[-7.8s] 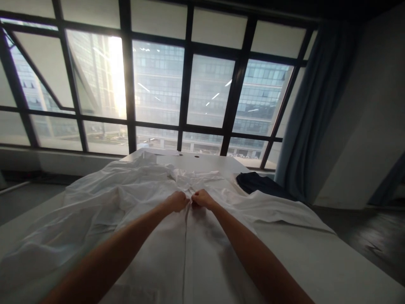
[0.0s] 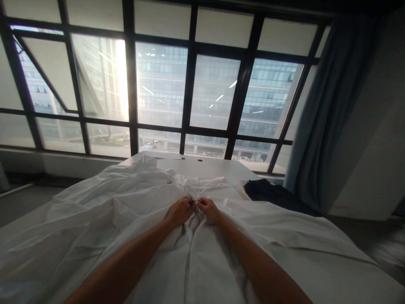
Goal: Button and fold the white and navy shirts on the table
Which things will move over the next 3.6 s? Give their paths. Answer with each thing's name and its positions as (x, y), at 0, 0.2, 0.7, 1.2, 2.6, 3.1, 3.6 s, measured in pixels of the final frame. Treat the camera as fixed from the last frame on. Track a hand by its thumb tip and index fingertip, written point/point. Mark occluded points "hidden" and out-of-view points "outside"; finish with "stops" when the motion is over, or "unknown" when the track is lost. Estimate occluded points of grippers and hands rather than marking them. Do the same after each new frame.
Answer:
white button-up shirt: (191, 252) (192, 251) (192, 256) (190, 256) (188, 251) (143, 190) (143, 210)
right hand: (197, 203)/(199, 207) (197, 203)/(197, 206) (200, 206)/(196, 205) (197, 205)/(196, 207) (237, 207)/(240, 207) (193, 133)/(199, 135) (191, 205)/(195, 201)

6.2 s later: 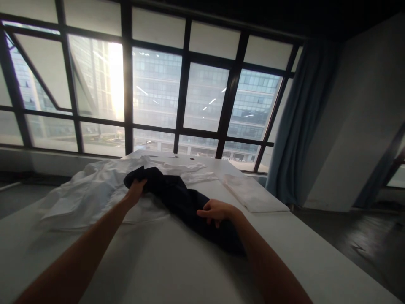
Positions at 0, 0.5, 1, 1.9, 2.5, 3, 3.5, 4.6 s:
navy short-sleeved shirt: (184, 203) (194, 225) (201, 219) (194, 232) (192, 225) (180, 215) (181, 218) (189, 202)
left hand: (147, 174)/(144, 174) (147, 191)/(150, 181) (183, 215)/(187, 203) (160, 215)/(160, 196) (165, 181)/(161, 190) (172, 189)/(171, 184) unknown
right hand: (200, 211)/(205, 215) (220, 211)/(220, 211) (212, 206)/(210, 195) (199, 197)/(198, 198) (200, 186)/(201, 190) (187, 184)/(188, 184) (196, 186)/(195, 183) (189, 169)/(191, 167)

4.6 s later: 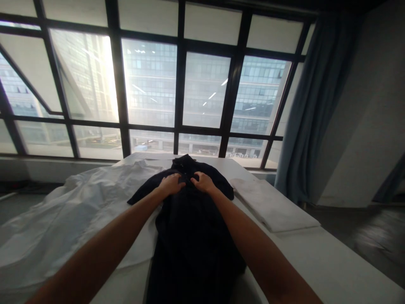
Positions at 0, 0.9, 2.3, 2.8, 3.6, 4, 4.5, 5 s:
navy short-sleeved shirt: (192, 232) (193, 247) (195, 249) stops
left hand: (185, 185)/(182, 177) (185, 221)/(183, 224) (189, 206)/(189, 207) (189, 206)/(189, 206) (190, 204)/(191, 202) (190, 205)/(191, 204) (179, 202)/(180, 203) (194, 209)/(193, 212)
right hand: (191, 178)/(193, 174) (188, 205)/(191, 203) (194, 204)/(193, 203) (194, 203)/(193, 206) (195, 204)/(196, 206) (195, 205)/(194, 207) (203, 206)/(202, 209) (195, 203)/(200, 206)

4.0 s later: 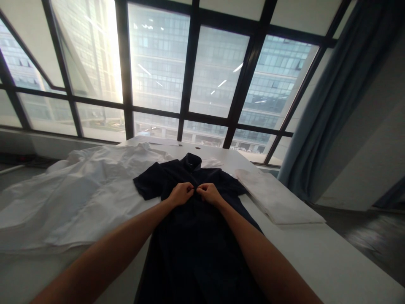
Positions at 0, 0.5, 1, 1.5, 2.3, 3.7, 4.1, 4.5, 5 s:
left hand: (192, 190)/(193, 190) (182, 187)/(183, 188) (197, 195)/(195, 197) (194, 186)/(193, 190) (195, 189)/(194, 190) (189, 190)/(194, 189) (194, 193)/(198, 195) (185, 178)/(184, 177) (167, 169)/(170, 165)
right hand: (197, 191)/(196, 193) (205, 192)/(204, 196) (197, 189)/(202, 193) (199, 188)/(199, 190) (194, 184)/(200, 193) (197, 190)/(198, 193) (198, 192)/(198, 194) (209, 184)/(208, 187) (227, 183)/(226, 184)

